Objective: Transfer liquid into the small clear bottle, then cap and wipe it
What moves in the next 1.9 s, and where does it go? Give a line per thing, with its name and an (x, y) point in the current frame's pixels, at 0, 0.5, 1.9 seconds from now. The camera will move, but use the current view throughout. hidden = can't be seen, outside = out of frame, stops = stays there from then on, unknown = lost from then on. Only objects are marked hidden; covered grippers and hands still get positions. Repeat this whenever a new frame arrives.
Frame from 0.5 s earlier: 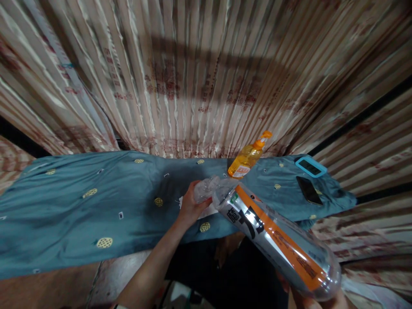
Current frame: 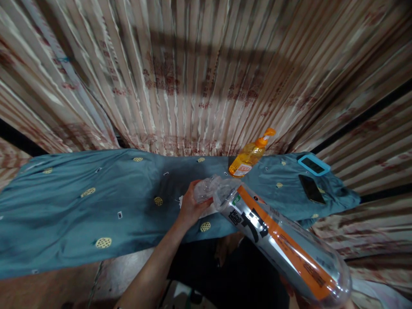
large clear bottle with orange and silver label: hidden (283, 243) (273, 232)

